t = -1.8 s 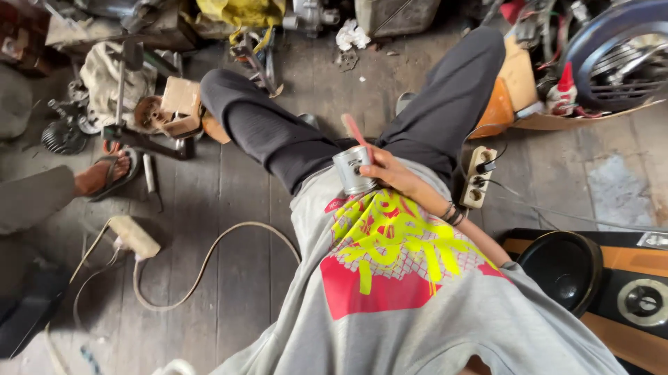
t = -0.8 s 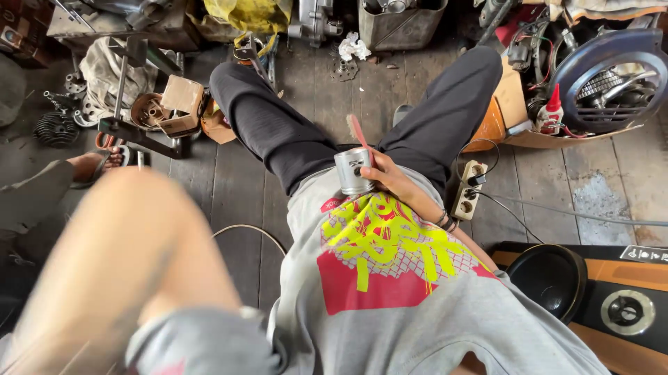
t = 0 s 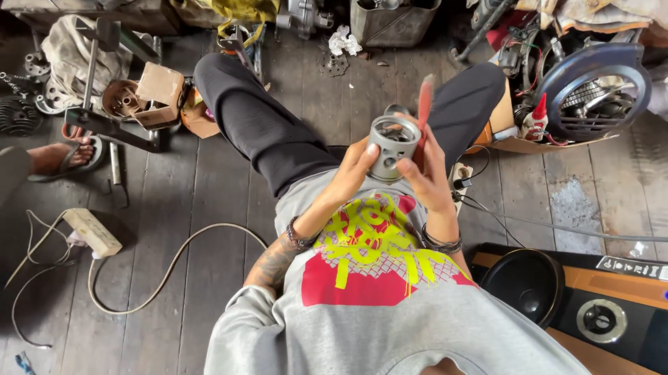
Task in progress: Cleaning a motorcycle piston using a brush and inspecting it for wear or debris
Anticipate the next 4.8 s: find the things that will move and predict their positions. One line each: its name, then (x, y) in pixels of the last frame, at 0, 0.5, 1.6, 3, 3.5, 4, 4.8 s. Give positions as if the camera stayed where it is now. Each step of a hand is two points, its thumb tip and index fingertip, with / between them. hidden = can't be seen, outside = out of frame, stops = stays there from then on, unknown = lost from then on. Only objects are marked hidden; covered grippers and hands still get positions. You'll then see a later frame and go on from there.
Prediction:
silver metal piston: (392, 149) (377, 148) (375, 147) (366, 152) (361, 144) (358, 147) (364, 151)
red-handled brush: (424, 106) (419, 121) (413, 157) (411, 156) (390, 171) (404, 152) (412, 144)
left hand: (378, 146)/(394, 136) (355, 130)/(390, 131) (363, 171)/(384, 116) (359, 176)/(378, 114) (370, 190)/(372, 108) (362, 192)/(364, 112) (363, 191)/(373, 115)
right hand: (395, 166)/(398, 119) (419, 148)/(413, 118) (422, 165)/(417, 163) (420, 163)/(413, 164) (404, 174)/(400, 178) (412, 160)/(408, 162) (418, 151)/(412, 168)

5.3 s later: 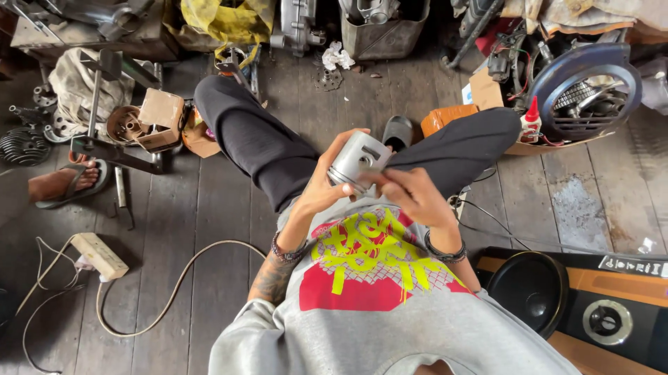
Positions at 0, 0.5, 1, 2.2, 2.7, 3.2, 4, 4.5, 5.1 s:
red-handled brush: (380, 179) (378, 190) (395, 180) (401, 180) (402, 171) (394, 186) (397, 184) (383, 199) (381, 205)
left hand: (353, 190)/(370, 128) (348, 189)/(361, 123) (347, 201)/(363, 136) (346, 200)/(365, 139) (346, 193)/(364, 135) (349, 193)/(370, 135) (343, 198)/(373, 140) (342, 197)/(371, 139) (344, 208)/(372, 142)
right hand: (380, 183)/(390, 199) (380, 193)/(392, 209) (396, 191)/(391, 202) (405, 185)/(398, 194) (406, 181)/(401, 189) (397, 194)/(389, 202) (403, 191)/(395, 201) (389, 206)/(387, 213) (386, 209)/(378, 214)

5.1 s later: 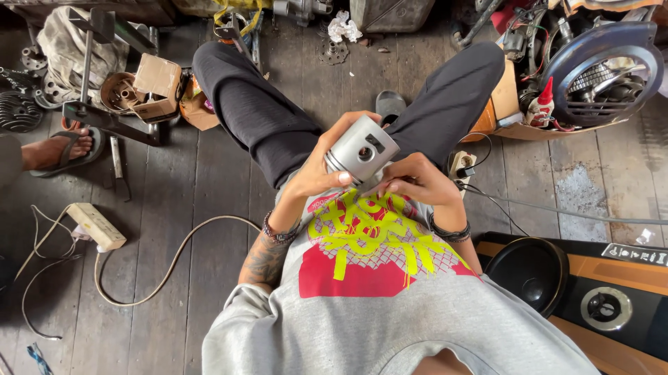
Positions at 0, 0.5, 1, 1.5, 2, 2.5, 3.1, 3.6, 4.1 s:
red-handled brush: (384, 184) (400, 169) (399, 159) (399, 160) (400, 157) (405, 152) (381, 184) (406, 164) (405, 160)
right hand: (389, 188)/(380, 194) (408, 175)/(397, 181) (410, 167)/(402, 175) (406, 166)/(395, 175) (405, 163)/(396, 173) (412, 162)/(408, 162) (392, 186)/(392, 185) (414, 168)/(408, 172) (412, 166)/(404, 170)

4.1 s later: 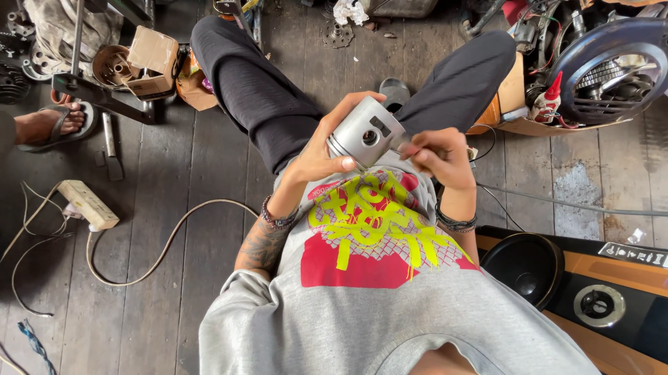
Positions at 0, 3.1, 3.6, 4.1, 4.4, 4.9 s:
red-handled brush: (411, 149) hidden hidden (532, 244) (444, 141) (411, 156)
left hand: (354, 170)/(384, 99) (351, 155)/(392, 97) (350, 158)/(393, 100) (353, 157)/(389, 96) (349, 157)/(382, 96) (361, 158)/(388, 100)

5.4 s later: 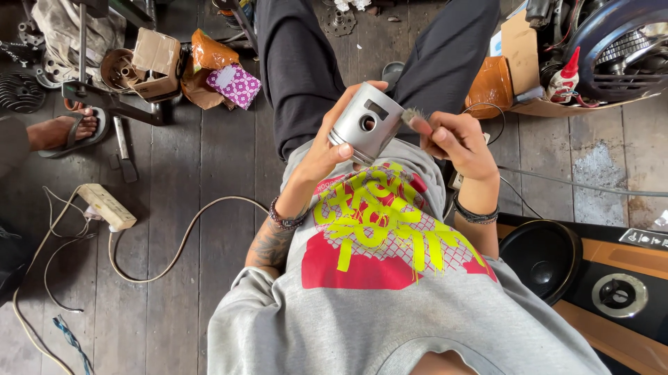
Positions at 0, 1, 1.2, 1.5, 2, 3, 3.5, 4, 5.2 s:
silver metal piston: (366, 124) (372, 131) (365, 127) (369, 129) (373, 128) (369, 123) (356, 115) (356, 117) (362, 99)
red-handled brush: (422, 125) (402, 167) (429, 123) (422, 144) (400, 161) (400, 154) (387, 155) (383, 160) (400, 88)
left hand: (352, 153)/(380, 88) (352, 161)/(389, 92) (348, 156)/(381, 88) (351, 161)/(384, 91) (361, 161)/(384, 93) (348, 149)/(382, 93) (330, 145)/(369, 82) (332, 149)/(367, 79) (352, 124)/(355, 59)
right hand: (434, 135)/(423, 150) (412, 165)/(410, 168) (439, 135)/(425, 143) (433, 150)/(422, 158) (423, 157)/(411, 165) (416, 152)/(408, 159) (400, 154)/(401, 162) (393, 158)/(398, 172) (418, 78)/(410, 85)

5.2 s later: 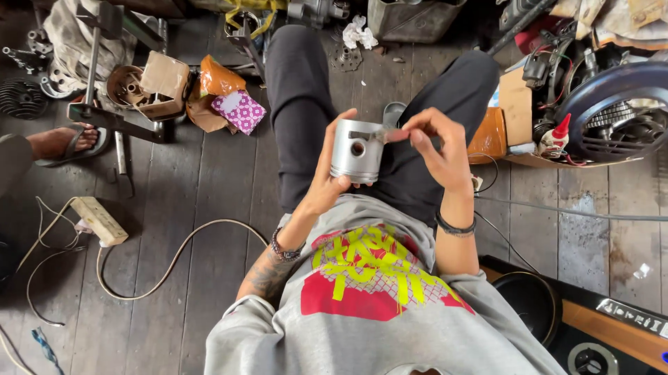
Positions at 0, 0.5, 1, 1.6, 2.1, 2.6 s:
silver metal piston: (357, 151) (386, 25) outside outside outside outside
red-handled brush: (395, 135) outside outside outside outside outside
left hand: (345, 179)/(352, 108) (377, 26)/outside outside outside outside outside
right hand: (412, 130)/(404, 131) outside outside outside outside outside

